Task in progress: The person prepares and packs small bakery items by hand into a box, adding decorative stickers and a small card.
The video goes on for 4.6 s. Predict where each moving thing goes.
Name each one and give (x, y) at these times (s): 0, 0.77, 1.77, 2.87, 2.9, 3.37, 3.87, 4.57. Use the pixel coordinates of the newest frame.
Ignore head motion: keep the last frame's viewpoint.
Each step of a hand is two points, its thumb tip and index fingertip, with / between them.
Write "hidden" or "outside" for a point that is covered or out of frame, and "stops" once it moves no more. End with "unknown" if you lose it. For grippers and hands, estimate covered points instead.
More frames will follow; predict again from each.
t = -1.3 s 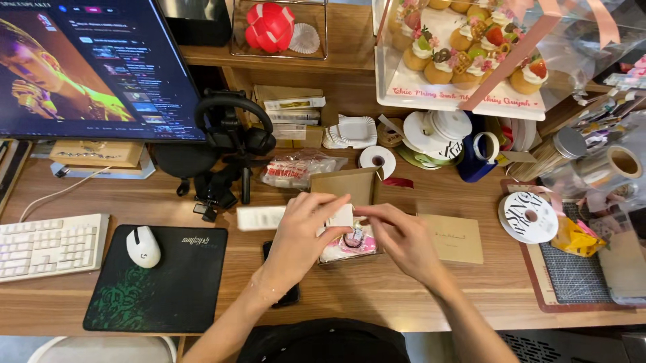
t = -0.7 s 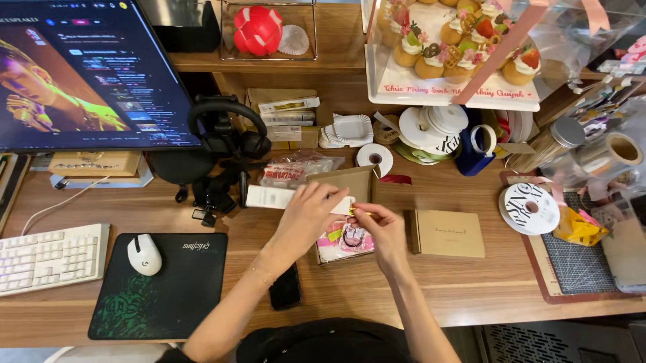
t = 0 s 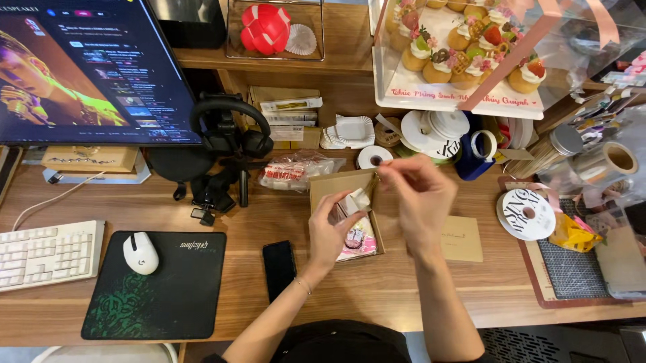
long white packet: (350, 205) (307, 229) (295, 226) (341, 119) (337, 117) (284, 98) hidden hidden
thin gold candle: (372, 186) (338, 262) (338, 262) (338, 262) (338, 262) (338, 262) (338, 262) hidden
clear plastic bag with red print: (299, 171) (299, 171) (299, 171) (301, 167) (301, 167) (319, 147) (309, 104) (309, 104)
left hand: (365, 214)/(350, 191) (307, 213)/(290, 200) (333, 211)/(326, 194) (280, 184)/(281, 166) (284, 191)/(287, 168) (299, 165)/(303, 158) (312, 156)/(315, 147) (336, 240)/(338, 238)
right hand: (380, 168)/(388, 168) (363, 246)/(372, 241) (331, 206)/(336, 195) (368, 127)/(379, 121) (358, 125)/(370, 117) (387, 144)/(384, 136) (382, 227)/(384, 229) (369, 239)/(365, 231)

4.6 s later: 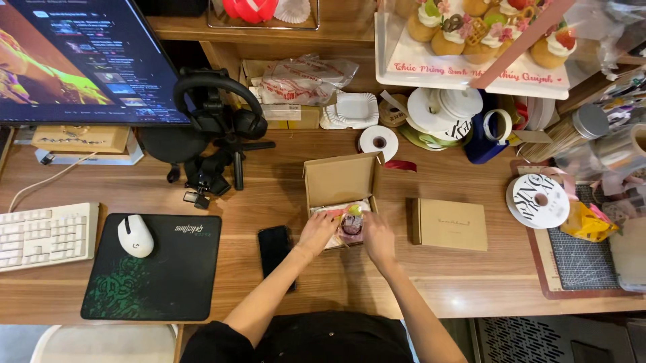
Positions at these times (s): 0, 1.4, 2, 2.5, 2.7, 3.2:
brown cardboard box with hinged lid: (341, 200) (346, 206) (354, 233) (350, 232) (346, 226) (339, 218)
round pink and brown decorative sticker: (351, 224) (338, 221) hidden hidden hidden hidden
left hand: (334, 227)/(337, 225) (318, 190)/(296, 191) (321, 264)/(323, 235) (320, 262)/(317, 229) (313, 231)/(314, 213) (314, 198)/(304, 192)
right hand: (369, 227)/(364, 218) (370, 175)/(393, 165) (394, 249)/(380, 227) (380, 264)/(381, 232) (377, 241)/(380, 227) (372, 214)/(375, 210)

